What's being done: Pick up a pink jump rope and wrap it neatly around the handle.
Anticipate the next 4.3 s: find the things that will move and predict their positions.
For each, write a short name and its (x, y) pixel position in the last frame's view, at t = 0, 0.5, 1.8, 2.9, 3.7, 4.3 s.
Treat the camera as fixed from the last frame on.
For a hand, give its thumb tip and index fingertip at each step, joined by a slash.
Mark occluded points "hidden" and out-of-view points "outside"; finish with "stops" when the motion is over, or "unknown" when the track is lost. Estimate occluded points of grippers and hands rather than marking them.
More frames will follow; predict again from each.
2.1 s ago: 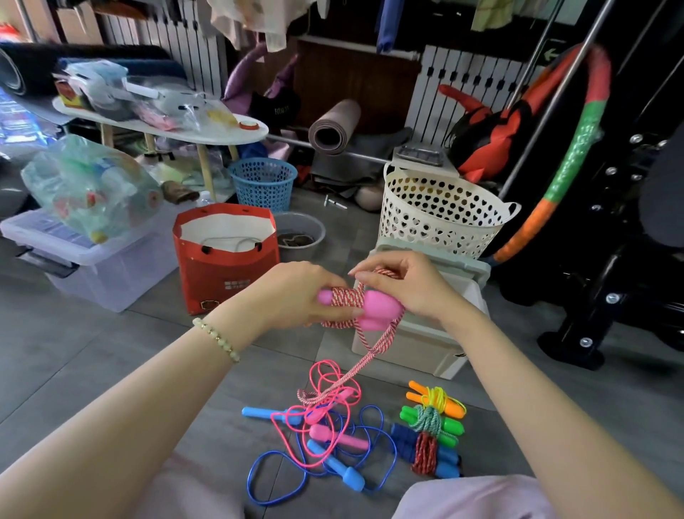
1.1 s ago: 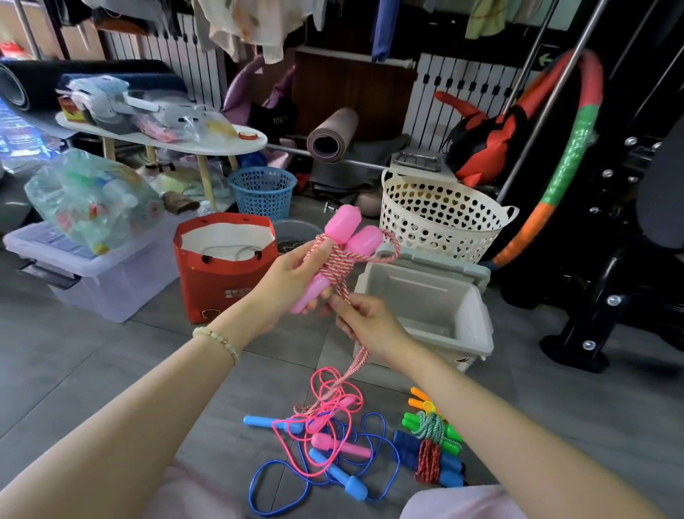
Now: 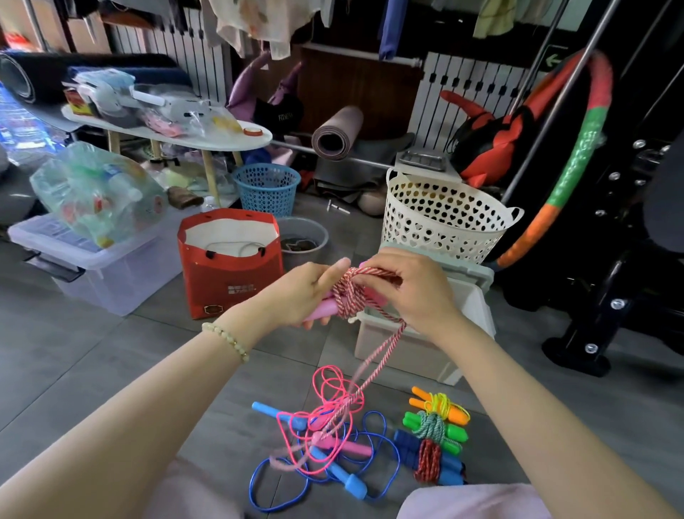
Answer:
pink-handled jump rope with striped cord: (349, 294) (360, 334) (353, 276) (347, 307) (348, 297) (323, 268)
left hand: (351, 259)/(338, 302) (369, 324)/(330, 325) (353, 267)/(364, 256) (367, 312)/(345, 308) (348, 265)/(361, 275) (316, 241)/(324, 258)
right hand: (351, 272)/(356, 273) (350, 312)/(353, 301) (378, 252)/(378, 280) (347, 284)/(354, 294) (384, 259)/(346, 271) (325, 298)/(330, 298)

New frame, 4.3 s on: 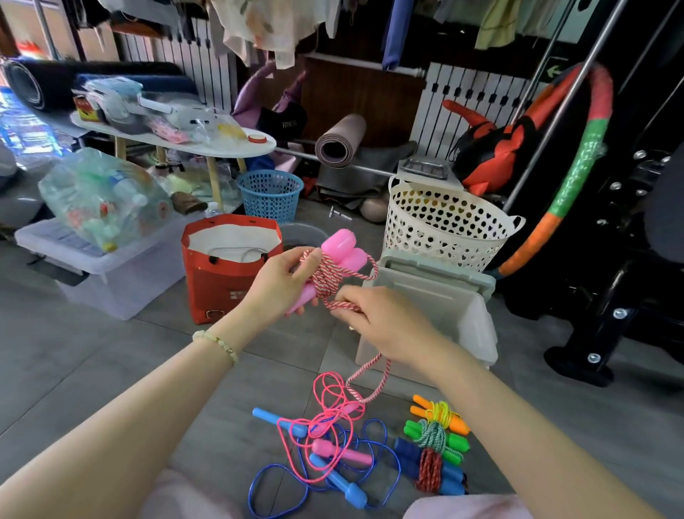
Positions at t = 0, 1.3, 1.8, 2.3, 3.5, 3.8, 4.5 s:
pink-handled jump rope with striped cord: (326, 275) (351, 292) (362, 285) (360, 281) (353, 280) (350, 262) (353, 251)
left hand: (319, 249)/(327, 265) (350, 268)/(357, 286) (378, 292)/(372, 255) (358, 268)/(344, 295) (347, 258)/(350, 297) (347, 252)/(349, 252) (347, 235)/(350, 220)
right hand: (328, 305)/(333, 305) (388, 255)/(364, 285) (363, 253)/(372, 291) (361, 258)/(369, 287) (361, 252)/(368, 289) (373, 248)/(377, 261) (370, 240)/(363, 229)

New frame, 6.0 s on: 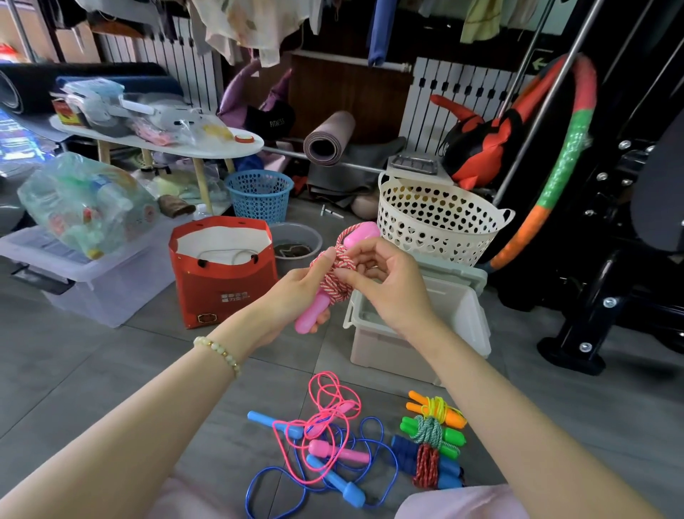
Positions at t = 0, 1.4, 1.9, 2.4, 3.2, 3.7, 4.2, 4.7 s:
pink-handled jump rope with striped cord: (339, 273) (334, 284) (396, 315) (433, 340) (420, 326) (451, 389) (443, 403) (444, 396)
left hand: (337, 247)/(337, 300) (341, 270)/(332, 281) (393, 334)/(392, 292) (408, 321)/(416, 331) (386, 303)/(387, 313) (408, 362)/(408, 372) (354, 392)/(350, 396) (337, 399)/(333, 402)
right hand: (334, 273)/(345, 256) (375, 252)/(372, 255) (407, 286)/(400, 294) (432, 310)/(431, 312) (438, 313)/(438, 319) (465, 384)/(468, 391) (454, 405)/(467, 418) (432, 385)/(443, 379)

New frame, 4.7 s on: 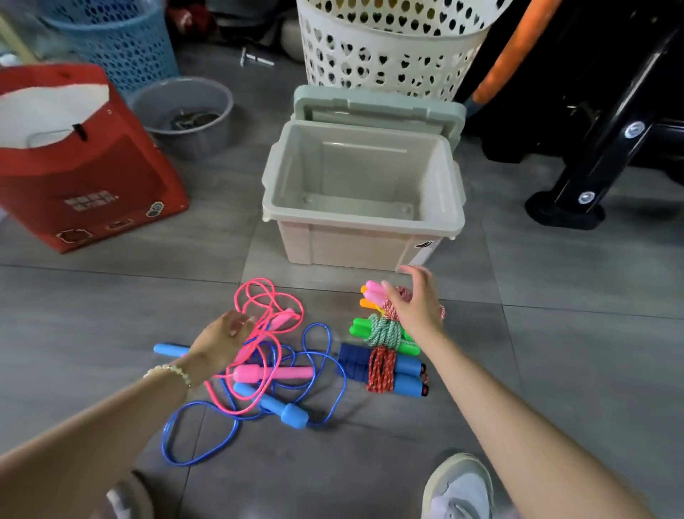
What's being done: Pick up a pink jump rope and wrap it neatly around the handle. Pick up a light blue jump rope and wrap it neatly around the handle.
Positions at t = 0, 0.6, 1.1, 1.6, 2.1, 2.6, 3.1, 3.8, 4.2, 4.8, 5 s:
pink-handled jump rope with striped cord: (393, 301) (380, 315) stops
light blue jump rope: (262, 398) (262, 398) (193, 400) (43, 461) outside outside outside outside outside outside outside
pink jump rope with neon pink cord: (260, 348) (257, 348) (157, 301) outside hidden hidden hidden hidden hidden hidden hidden
left hand: (253, 322)/(252, 323) (248, 333)/(249, 335) (162, 296)/(162, 315) outside outside outside outside outside outside/(15, 247) outside outside
right hand: (383, 283)/(399, 271) (249, 319)/(252, 329) (186, 260)/(174, 276) (124, 206)/(115, 238) outside outside outside outside outside (2, 316)/outside outside

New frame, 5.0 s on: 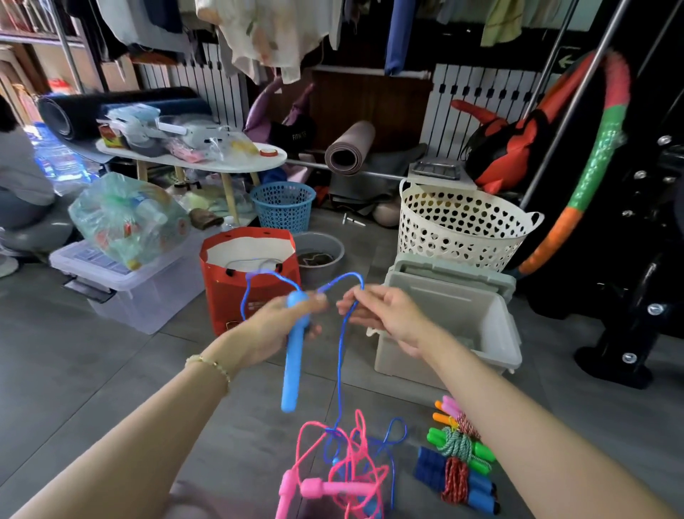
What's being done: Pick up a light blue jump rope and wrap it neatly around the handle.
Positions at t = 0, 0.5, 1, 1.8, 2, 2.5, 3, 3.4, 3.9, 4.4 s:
light blue jump rope: (295, 345) (296, 301) (320, 338) (328, 341) (322, 311) (340, 385) (341, 319) (384, 375) (367, 320) (370, 374)
left hand: (326, 298)/(330, 302) (299, 240)/(300, 249) (344, 290)/(341, 303) (355, 291)/(347, 308) (326, 246)/(322, 259) (388, 354)/(390, 364) (342, 257)/(343, 265) (431, 341)/(434, 346) (377, 258)/(376, 267) (408, 338)/(405, 351)
right hand: (353, 291)/(343, 299) (329, 336)/(321, 342) (361, 271)/(341, 275) (371, 266)/(352, 270) (353, 309)/(333, 324) (411, 279)/(397, 279) (378, 384)/(373, 394) (441, 288)/(428, 288) (405, 322)/(380, 342) (422, 281)/(410, 282)

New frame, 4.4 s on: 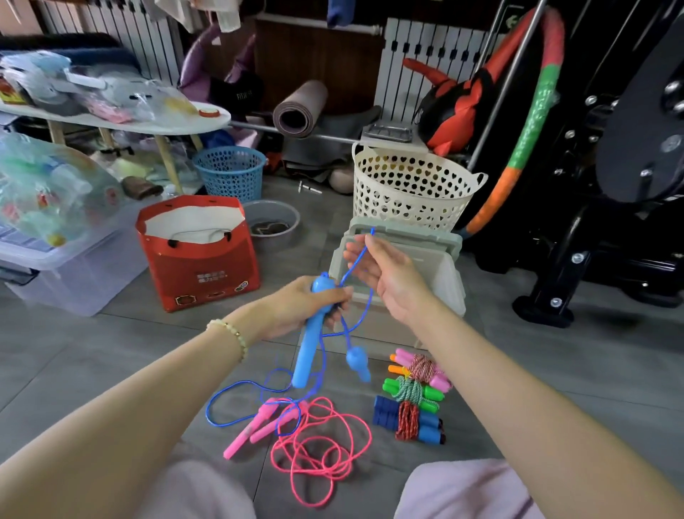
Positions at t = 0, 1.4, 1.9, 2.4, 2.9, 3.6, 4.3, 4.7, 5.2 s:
light blue jump rope: (316, 330) (306, 279) (311, 260) (344, 296) (353, 265) (349, 259) (365, 252) (333, 238) (308, 244)
left hand: (352, 292)/(350, 305) (304, 233)/(314, 236) (331, 246)/(340, 248) (365, 296)/(377, 298) (367, 280)/(368, 281) (369, 270)/(359, 280) (381, 260)/(376, 274) (349, 233)/(354, 250) (320, 238)/(323, 257)
right hand: (364, 236)/(353, 238) (304, 298)/(296, 302) (319, 277)/(313, 287) (328, 279)/(332, 234) (349, 233)/(361, 210) (341, 230)/(360, 200) (366, 220)/(382, 192) (352, 266)/(343, 274) (364, 260)/(364, 263)

